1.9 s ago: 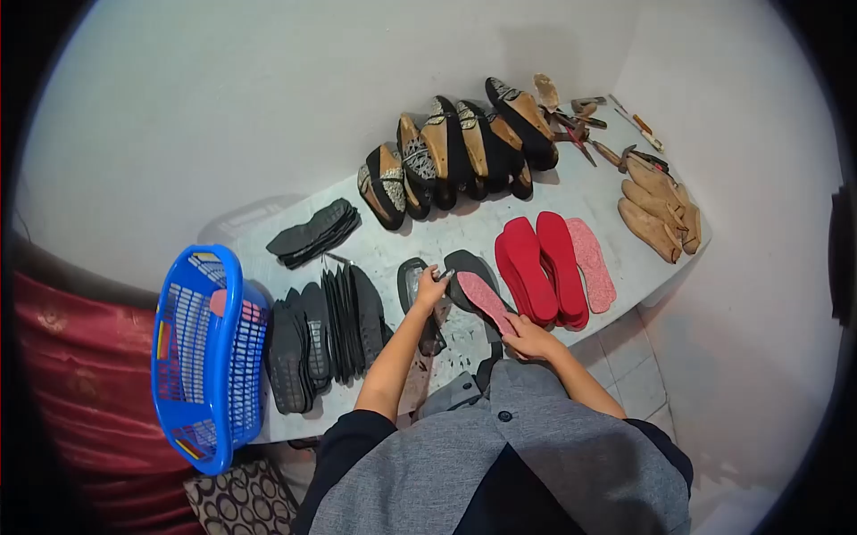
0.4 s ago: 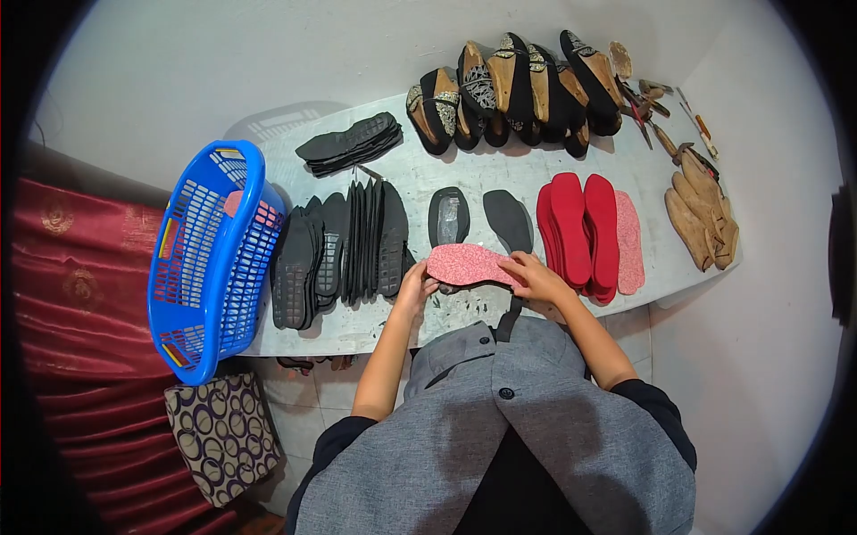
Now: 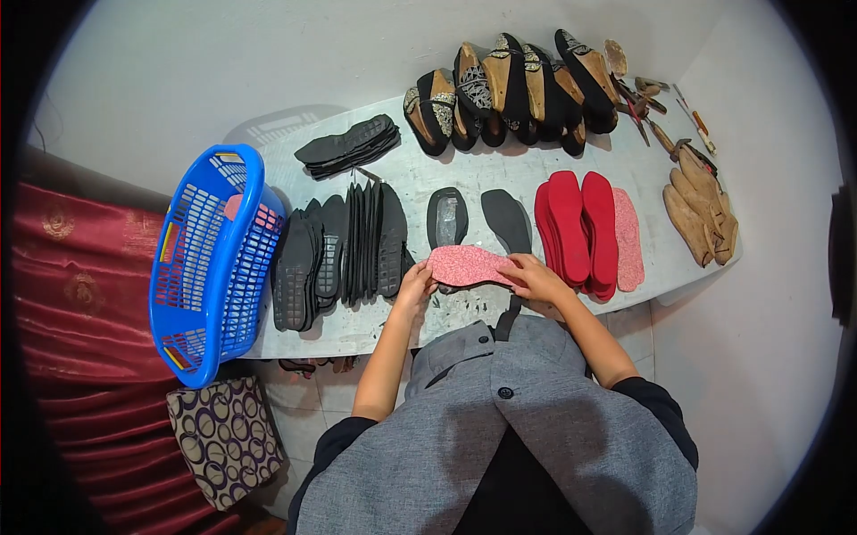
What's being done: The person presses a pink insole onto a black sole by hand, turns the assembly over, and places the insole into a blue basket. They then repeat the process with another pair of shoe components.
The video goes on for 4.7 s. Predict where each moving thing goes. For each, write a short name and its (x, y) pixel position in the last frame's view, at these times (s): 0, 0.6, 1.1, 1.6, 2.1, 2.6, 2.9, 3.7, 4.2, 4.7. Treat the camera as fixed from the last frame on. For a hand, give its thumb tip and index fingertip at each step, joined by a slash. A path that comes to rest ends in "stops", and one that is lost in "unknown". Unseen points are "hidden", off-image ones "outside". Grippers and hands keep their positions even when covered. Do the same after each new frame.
flat black sole: (462, 288) (459, 287) (459, 287) (456, 282) (471, 268) (471, 276) stops
left hand: (431, 264)/(435, 260) (433, 264)/(435, 259) (432, 264)/(436, 257) (428, 259)/(431, 255) (425, 243)/(423, 244) (432, 264)/(425, 264) (435, 267)/(430, 270) (426, 264)/(428, 266) stops
right hand: (517, 290)/(500, 268) (512, 293)/(500, 272) (512, 291)/(500, 273) (516, 292)/(502, 272) (516, 282)/(495, 273) (510, 276)/(506, 273) (500, 297)/(499, 267) (499, 297)/(495, 267) (499, 296)/(497, 267) (491, 296)/(490, 256)

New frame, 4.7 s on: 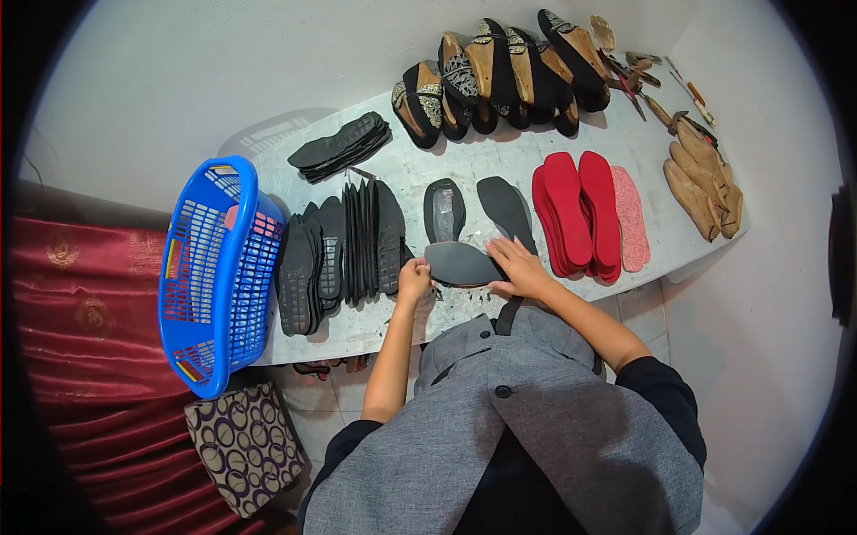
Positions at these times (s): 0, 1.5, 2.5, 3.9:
flat black sole: (467, 266) (467, 264) (471, 265) (456, 238)
left hand: (428, 263)/(427, 260) (428, 265)/(427, 264) (427, 265)/(424, 261) (437, 226)/(432, 213)
right hand: (493, 286)/(489, 245) (482, 243)/(482, 211) (518, 266)/(513, 247) (442, 164)/(433, 160)

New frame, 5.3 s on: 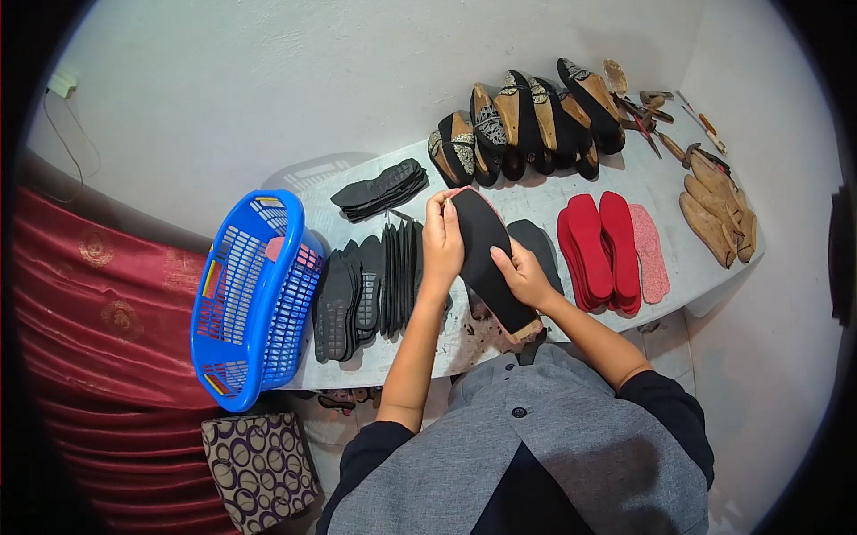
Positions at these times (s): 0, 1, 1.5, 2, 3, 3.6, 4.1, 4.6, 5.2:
pink speckled insole: (497, 218) (542, 172) (482, 249) (475, 248) (483, 328) (486, 325) (492, 321) (490, 320) (485, 324)
flat black sole: (487, 261) (509, 219) (501, 267) (496, 262) (504, 274) (505, 269) (509, 265) (509, 264) (499, 285)
left hand: (449, 203)/(453, 194) (495, 271)/(491, 263) (464, 304)/(458, 296) (458, 301)/(456, 294) (457, 312)/(469, 305) (463, 309)/(474, 302) (468, 306)/(480, 301) (469, 303)/(479, 301) (451, 315)/(458, 316)
right hand: (494, 252)/(484, 242) (527, 215)/(515, 207) (537, 199)/(531, 217) (532, 208)/(524, 220) (577, 257)/(526, 180) (545, 296)/(499, 205) (526, 295)/(495, 213) (527, 296)/(496, 213) (564, 307)/(528, 241)

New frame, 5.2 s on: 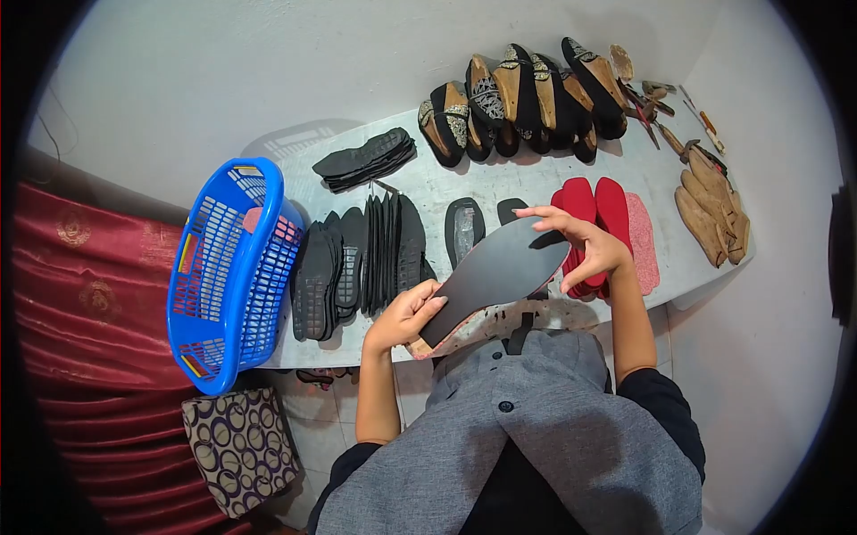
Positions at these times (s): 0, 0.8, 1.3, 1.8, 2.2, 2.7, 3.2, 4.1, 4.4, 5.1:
pink speckled insole: (478, 313) (490, 318) (493, 305) (487, 280) (491, 272) (462, 292) (371, 281) (238, 284) (205, 254) (257, 220)
left hand: (441, 301)/(448, 301) (436, 307)/(447, 301) (435, 359)/(443, 293) (441, 327)/(454, 290) (449, 338)/(456, 300) (454, 314)/(437, 260) (368, 302)/(331, 267) (236, 293)/(214, 296) (203, 258)/(185, 265) (259, 222)/(236, 228)
right hand: (564, 300)/(532, 227) (559, 303)/(536, 259) (557, 292)/(539, 247) (544, 241)/(533, 232) (523, 233)/(521, 231) (478, 231)/(483, 227) (421, 234)/(417, 223) (258, 243)/(243, 230) (268, 246)/(256, 232) (284, 254)/(270, 239)

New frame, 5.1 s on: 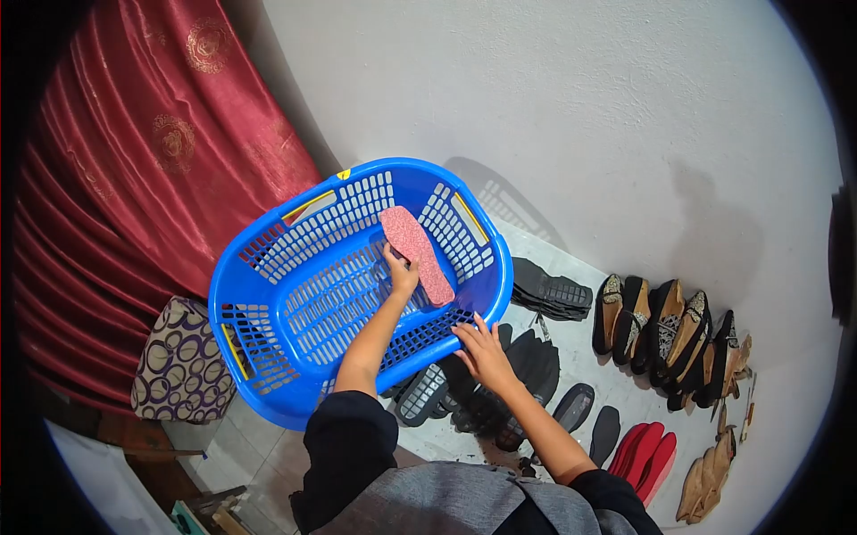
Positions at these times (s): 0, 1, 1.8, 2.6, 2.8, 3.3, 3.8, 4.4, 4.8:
pink speckled insole: (660, 483) (660, 483) (660, 483) (660, 483) (660, 483) (660, 483) (665, 485) (685, 488) (628, 479)
left hand: (419, 259)/(390, 240) (423, 261)/(392, 247) (423, 265)/(392, 246) (575, 363)/(579, 333) (618, 441)/(634, 418) (616, 518)/(650, 506) (608, 515)/(645, 505) (600, 483)/(618, 456) (584, 448)/(598, 422)
right hand: (458, 353)/(456, 329) (457, 351)/(456, 328) (453, 342)/(452, 319) (569, 416)/(583, 393) (625, 462)/(642, 447) (640, 515)/(652, 512) (633, 504)/(649, 500) (652, 506)/(666, 499) (590, 507)/(607, 493)

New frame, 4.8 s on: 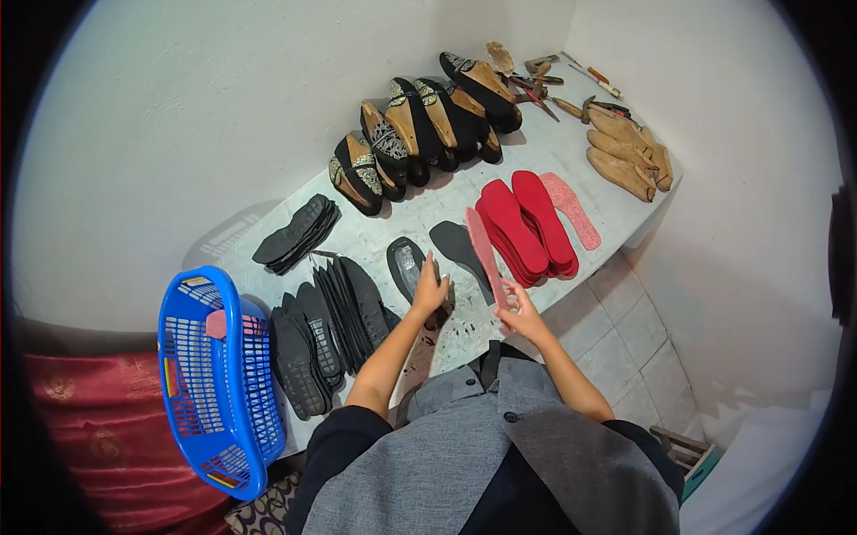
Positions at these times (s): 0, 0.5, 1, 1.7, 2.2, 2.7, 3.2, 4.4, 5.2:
pink speckled insole: (486, 259) (497, 296) (500, 291) (429, 328) (411, 333) (412, 332) (411, 333) (413, 331) (422, 325)
flat black sole: (459, 250) (459, 250) (460, 247) (385, 335) (408, 353) (408, 351) (407, 352) (410, 350) (426, 337)
left hand: (448, 277)/(428, 252) (449, 245)/(426, 219) (446, 237)/(440, 229) (368, 336)/(375, 329) (361, 341)/(371, 336) (366, 338)/(374, 333) (378, 337)/(380, 332) (381, 335)/(372, 326) (394, 339)/(389, 338)
right hand: (495, 313)/(501, 284) (503, 349)/(518, 318) (508, 343)/(522, 311) (478, 348)/(461, 323) (460, 348)/(441, 326) (460, 351)/(443, 326) (459, 352)/(442, 330) (448, 345)/(449, 331) (468, 322)/(460, 318)

